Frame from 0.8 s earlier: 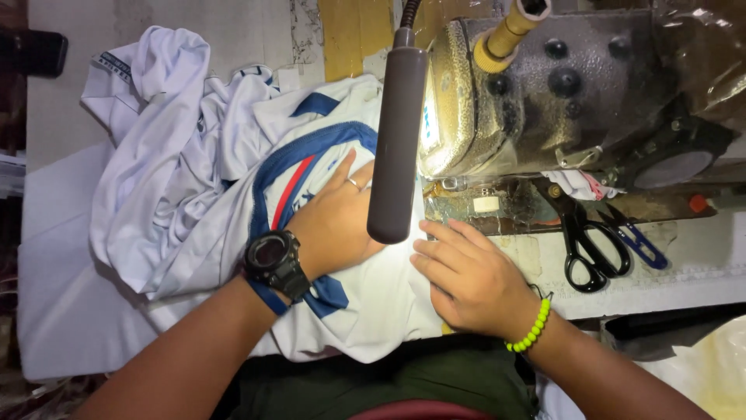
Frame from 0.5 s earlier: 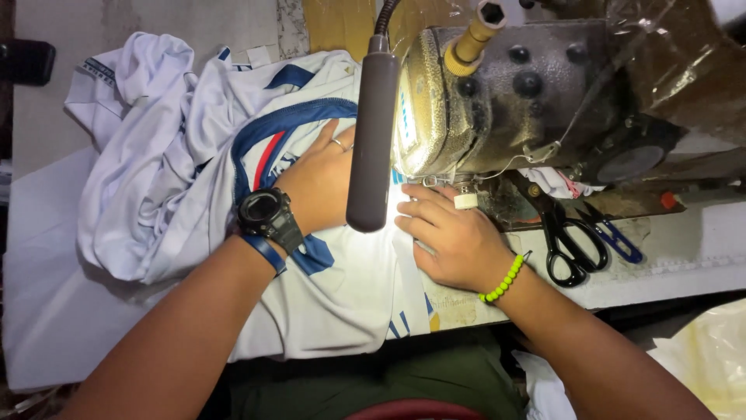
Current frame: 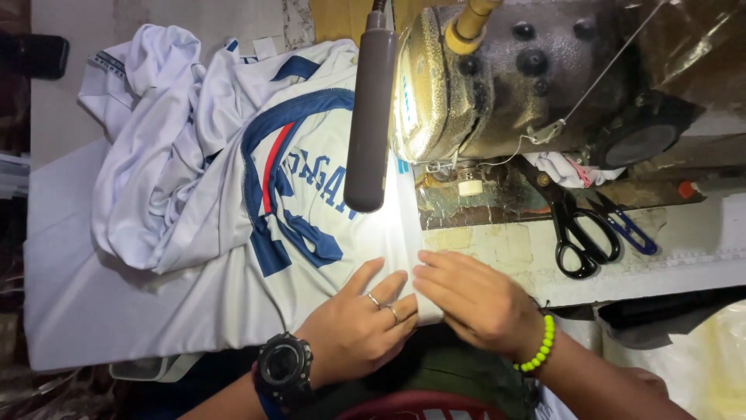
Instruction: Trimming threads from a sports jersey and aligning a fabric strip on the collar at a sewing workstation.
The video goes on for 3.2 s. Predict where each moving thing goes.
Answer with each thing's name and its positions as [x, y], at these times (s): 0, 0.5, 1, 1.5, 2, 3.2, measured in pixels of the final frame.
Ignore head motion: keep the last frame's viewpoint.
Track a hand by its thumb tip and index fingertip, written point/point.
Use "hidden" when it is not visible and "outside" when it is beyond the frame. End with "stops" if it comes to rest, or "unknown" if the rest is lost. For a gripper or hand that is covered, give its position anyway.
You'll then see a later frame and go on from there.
white sports jersey with blue and red trim: [239, 196] [238, 200] [228, 198] [229, 180] stops
left hand: [414, 327]/[416, 312] [408, 268]/[399, 230] [403, 267]/[392, 238] [387, 198]/[390, 169] [397, 238]/[402, 214] [381, 222]/[398, 203]
right hand: [440, 297]/[418, 280] [429, 301]/[418, 284] [424, 300]/[415, 284] [413, 230]/[402, 217] [422, 268]/[405, 251] [420, 252]/[404, 243]

